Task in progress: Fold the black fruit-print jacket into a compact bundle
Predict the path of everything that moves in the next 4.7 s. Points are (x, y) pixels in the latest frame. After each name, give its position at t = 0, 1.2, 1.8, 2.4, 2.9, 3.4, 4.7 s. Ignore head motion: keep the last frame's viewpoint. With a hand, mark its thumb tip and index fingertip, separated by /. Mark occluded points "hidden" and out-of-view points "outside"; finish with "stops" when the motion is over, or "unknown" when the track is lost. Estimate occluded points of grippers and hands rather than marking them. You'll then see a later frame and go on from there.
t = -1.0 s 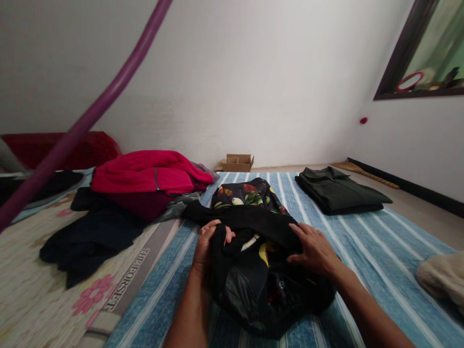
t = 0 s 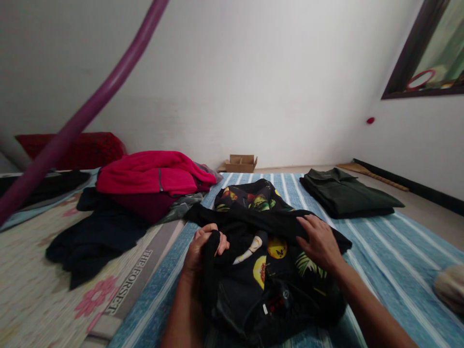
black fruit-print jacket: (267, 256) (266, 256) (266, 255) (265, 254) (263, 256) (263, 255) (269, 270)
left hand: (219, 234)/(212, 243) (221, 230)/(220, 233) (213, 219)/(197, 212) (220, 230)/(218, 237) (205, 231)/(204, 241) unknown
right hand: (301, 237)/(298, 218) (322, 236)/(320, 224) (255, 302)/(257, 261) (256, 323)/(253, 270) (287, 300)/(274, 277) (307, 289)/(288, 272) (347, 347)/outside

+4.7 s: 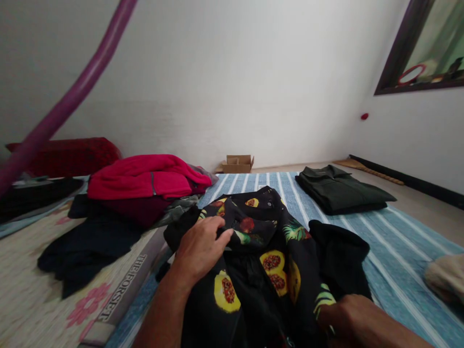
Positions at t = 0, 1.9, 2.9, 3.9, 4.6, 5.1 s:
black fruit-print jacket: (261, 271) (249, 268) (248, 261) (247, 255) stops
right hand: (337, 343)/outside (284, 232)/(279, 229) (260, 211)/(267, 209) (259, 209)/(256, 209) stops

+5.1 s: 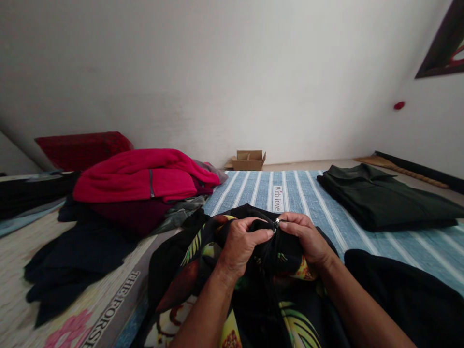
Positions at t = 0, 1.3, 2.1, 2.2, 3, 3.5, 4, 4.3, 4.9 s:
right hand: (280, 226)/(278, 228) (279, 230)/(278, 233) (277, 233)/(276, 239) (278, 232)/(278, 238) (273, 232)/(268, 227) (275, 229)/(275, 230) (273, 228)/(275, 231) (278, 228)/(283, 229) (278, 227)/(280, 233)

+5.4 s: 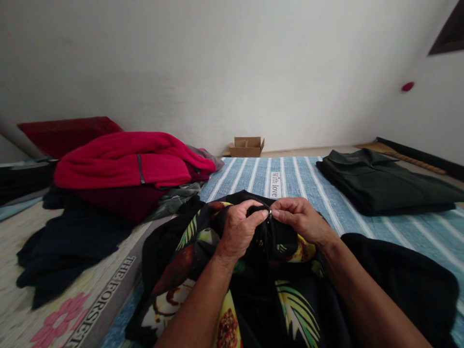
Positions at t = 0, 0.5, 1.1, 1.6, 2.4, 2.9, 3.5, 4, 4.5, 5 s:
black fruit-print jacket: (267, 283) (266, 286) (268, 286) (269, 286) (267, 288) (268, 288) (268, 291) (266, 294) stops
left hand: (268, 212)/(267, 211) (265, 224)/(267, 225) (270, 215)/(268, 214) (271, 216)/(268, 217) (265, 206)/(261, 208) (264, 208)/(261, 209) (266, 210)/(263, 210) (267, 209)/(264, 212) stops
right hand: (271, 214)/(275, 221) (270, 221)/(273, 226) (272, 216)/(273, 224) (272, 219)/(274, 226) (268, 216)/(264, 209) (267, 216)/(260, 217) (271, 217)/(263, 220) (268, 217)/(259, 222) (266, 218)/(258, 225) (269, 219)/(263, 223)

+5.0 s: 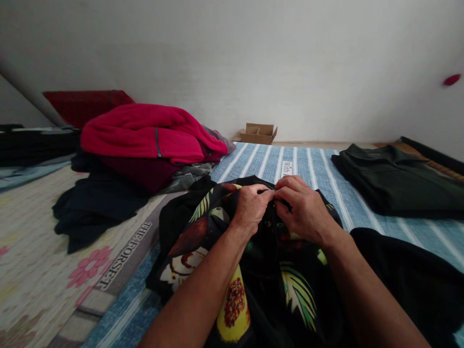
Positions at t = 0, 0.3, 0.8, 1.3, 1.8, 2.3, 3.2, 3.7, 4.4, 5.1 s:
black fruit-print jacket: (271, 271) (270, 270) (270, 269) (270, 271) (266, 274) (264, 278) (261, 276) (263, 275) (266, 245) (266, 256)
left hand: (276, 192)/(278, 197) (277, 191)/(277, 196) (276, 191)/(277, 197) (276, 192)/(276, 198) (276, 195)/(275, 200) (277, 198)/(277, 202) (275, 190)/(272, 197) (272, 181)/(270, 189) (280, 137)/(279, 140) (269, 146)/(262, 147)
right hand: (281, 201)/(273, 205) (280, 199)/(274, 203) (283, 203)/(279, 206) (283, 203)/(278, 210) (277, 208)/(275, 217) (278, 208)/(277, 218) (274, 233)/(281, 247) (275, 261)/(283, 274) (282, 223)/(287, 238) (288, 283)/(293, 303)

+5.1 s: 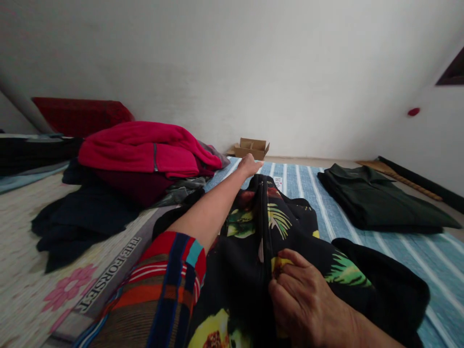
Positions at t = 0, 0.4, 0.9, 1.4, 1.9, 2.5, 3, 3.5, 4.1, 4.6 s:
black fruit-print jacket: (257, 271) (266, 295) (268, 308) (268, 316) (272, 316) (271, 310) (271, 303) (272, 313) (268, 330) (271, 322)
left hand: (262, 164)/(256, 165) (286, 236)/(258, 251) (277, 218)/(271, 223) (275, 220)/(268, 218) (277, 227)/(266, 230) (268, 320)/(272, 273) outside/(269, 302) outside outside outside
right hand: (277, 296)/(281, 316) (279, 296)/(282, 313) (279, 280)/(281, 290) outside outside outside outside outside outside outside

